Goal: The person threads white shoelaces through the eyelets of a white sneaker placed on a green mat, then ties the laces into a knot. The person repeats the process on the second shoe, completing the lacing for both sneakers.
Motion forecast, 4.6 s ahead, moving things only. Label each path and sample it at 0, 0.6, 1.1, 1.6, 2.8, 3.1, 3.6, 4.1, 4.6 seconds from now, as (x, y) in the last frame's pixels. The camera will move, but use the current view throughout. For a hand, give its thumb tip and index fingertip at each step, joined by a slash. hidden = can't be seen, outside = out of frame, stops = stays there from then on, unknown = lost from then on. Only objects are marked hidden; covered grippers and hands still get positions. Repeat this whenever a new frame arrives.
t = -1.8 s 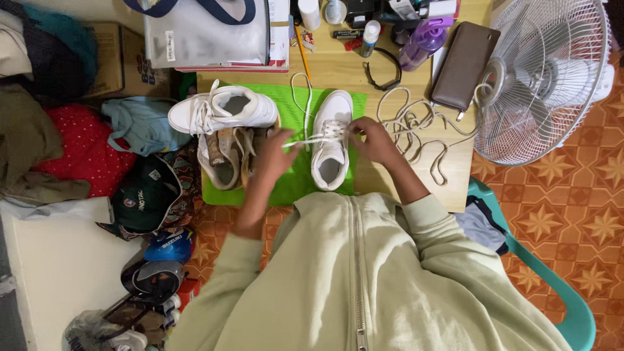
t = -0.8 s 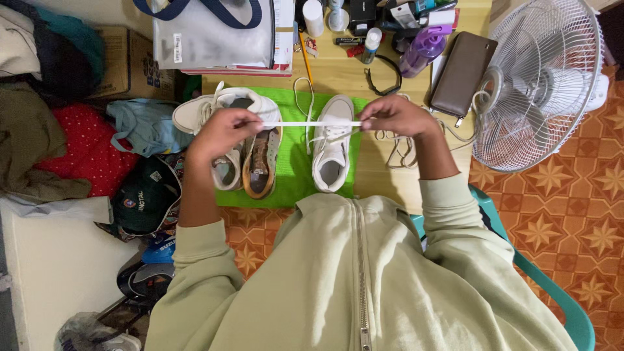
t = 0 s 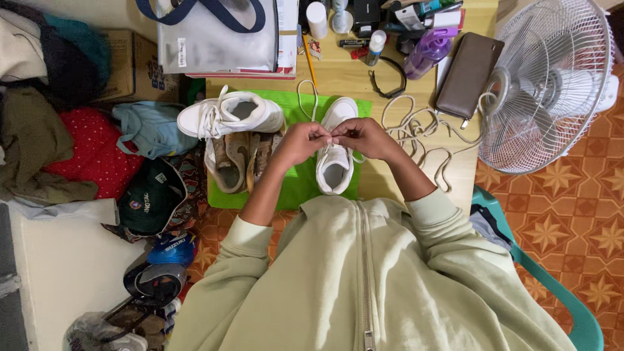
white shoelace: (331, 138) (330, 145) (329, 144) (324, 144) (317, 147) (326, 139) stops
left hand: (330, 140)/(328, 139) (332, 150)/(326, 148) (327, 148)/(322, 148) (320, 145)/(320, 145) (286, 157)/(292, 146) (319, 146)/(317, 144) (319, 147)/(318, 141) (309, 151)/(309, 144) (315, 147)/(315, 143)
right hand: (338, 141)/(335, 138) (346, 145)/(347, 145) (338, 148)/(341, 146) (333, 144)/(333, 144) (337, 145)/(336, 143) (342, 144)/(342, 142) (351, 138)/(352, 129) (343, 148)/(349, 131) (338, 143)/(336, 133)

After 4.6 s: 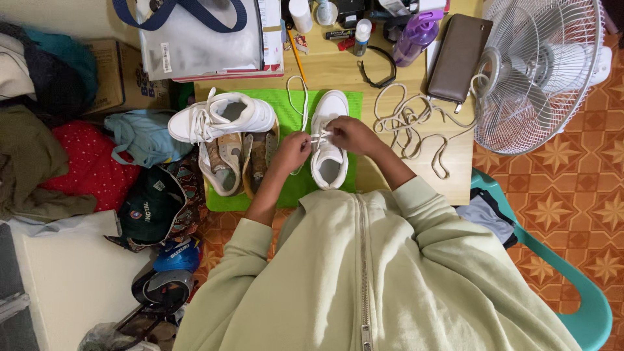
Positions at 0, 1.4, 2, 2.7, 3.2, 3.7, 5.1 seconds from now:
white shoelace: (321, 137) (317, 138) (320, 138) (321, 136) (324, 135) (310, 148) (322, 109)
left hand: (310, 145)/(309, 141) (316, 142)/(313, 140) (316, 144)/(313, 144) (316, 142)/(315, 143) (313, 140)/(312, 141) (308, 150)/(308, 154) (303, 122)/(307, 129)
right hand: (332, 140)/(329, 130) (326, 143)/(323, 138) (330, 161)/(331, 150) (331, 161)/(337, 155) (348, 135)/(348, 131) (314, 148)/(317, 138) (352, 96)/(348, 67)

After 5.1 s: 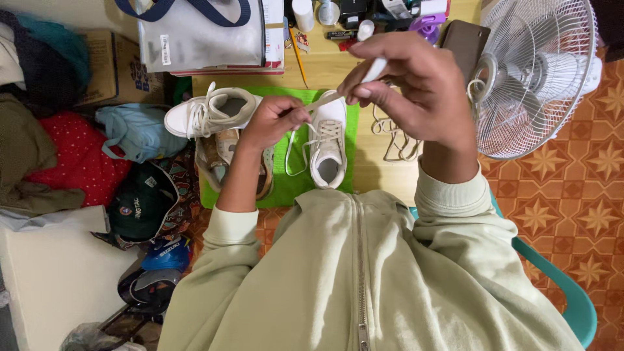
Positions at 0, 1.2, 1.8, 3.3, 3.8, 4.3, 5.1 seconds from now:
white shoelace: (327, 99) (322, 130) (308, 133) (331, 132) (327, 132) (375, 133) (406, 129)
left hand: (305, 114)/(309, 122) (316, 129)/(320, 127) (277, 128)/(282, 121) (327, 137)/(326, 135) (326, 139)/(325, 137) (320, 115)/(322, 107) (384, 144)/(376, 142)
right hand: (361, 84)/(360, 54) (329, 134)/(325, 128) (353, 131)/(351, 122) (341, 139)/(340, 133) (337, 139)/(337, 137) (454, 135)/(454, 125) (437, 139)/(440, 132)

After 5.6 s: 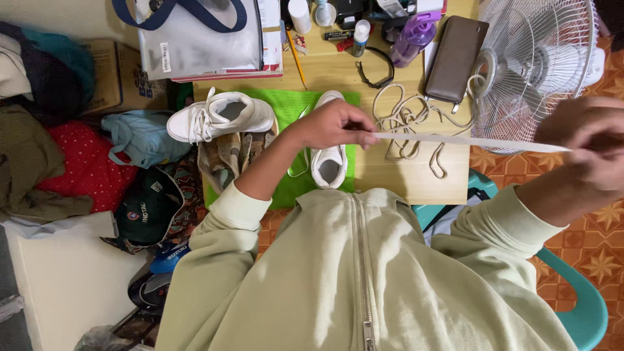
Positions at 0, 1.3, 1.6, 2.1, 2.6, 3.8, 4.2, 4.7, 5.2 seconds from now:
white sneaker: (329, 152) (329, 152) (329, 152) (329, 152) (329, 152) (329, 152) (330, 133) stops
white shoelace: (439, 139) (253, 110) (317, 110) (338, 96) (354, 95) (331, 106) (299, 103) (340, 128) (340, 129)
left hand: (371, 144)/(374, 141) (109, 21)/(116, 29) (313, 58)/(315, 53) (324, 68)/(330, 57) (342, 113)/(350, 112) (327, 108)/(329, 106) (233, 77)/(234, 74) (333, 131)/(334, 130) (334, 131)/(334, 130)
right hand: (560, 150)/(563, 140) (345, 132)/(345, 122) (319, 133)/(317, 128) (348, 109)/(350, 113) (374, 72)/(368, 82) (347, 107)/(345, 104) (344, 133)/(350, 136) stops

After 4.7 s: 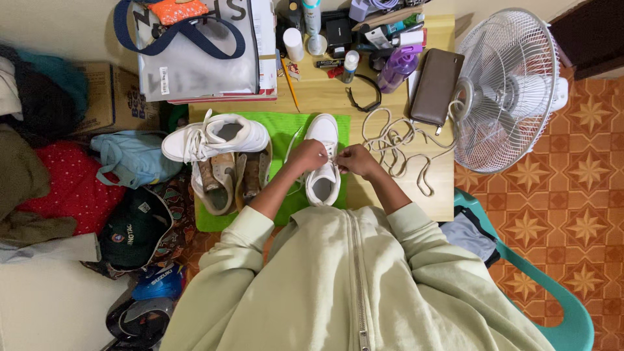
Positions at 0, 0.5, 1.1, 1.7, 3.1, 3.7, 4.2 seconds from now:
white shoelace: (331, 156) (330, 157) (332, 158) (347, 170) (349, 169) (327, 161) (334, 163)
left hand: (324, 159)/(325, 158) (324, 159)/(325, 158) (326, 162)/(325, 160) (323, 163)/(319, 159) (324, 162)/(325, 158) (311, 163)/(309, 156) (308, 163)/(307, 161)
right hand: (335, 160)/(337, 163) (336, 159)/(336, 163) (337, 162)/(336, 162) (402, 186)/(406, 187) (397, 189)/(399, 187) (339, 166)/(341, 166) (363, 172)/(364, 173)

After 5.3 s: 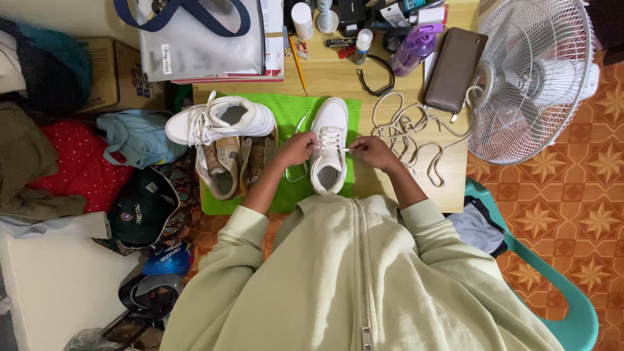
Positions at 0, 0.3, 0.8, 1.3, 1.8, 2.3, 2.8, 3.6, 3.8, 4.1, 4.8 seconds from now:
white shoelace: (336, 147) (334, 145) (339, 149) (330, 144) (348, 150) (411, 143) (431, 136) (368, 153) (358, 154) (324, 141) (322, 143)
left hand: (316, 147)/(314, 144) (320, 146)/(317, 141) (318, 146)/(314, 145) (322, 148)/(314, 145) (326, 176)/(322, 144) (313, 160)/(320, 152) (319, 161)/(318, 141) (324, 150)/(314, 146) (321, 148)/(315, 145) (317, 143)/(316, 144) (317, 144)/(316, 143)
right hand: (350, 152)/(350, 149) (344, 151)/(347, 151) (360, 151)/(363, 151) (332, 168)/(337, 164) (381, 160)/(378, 154) (514, 143)/(522, 142) (550, 117)/(553, 121) (413, 87)/(425, 79) (356, 101)/(355, 98) (331, 146)/(333, 149) (327, 147)/(331, 145)

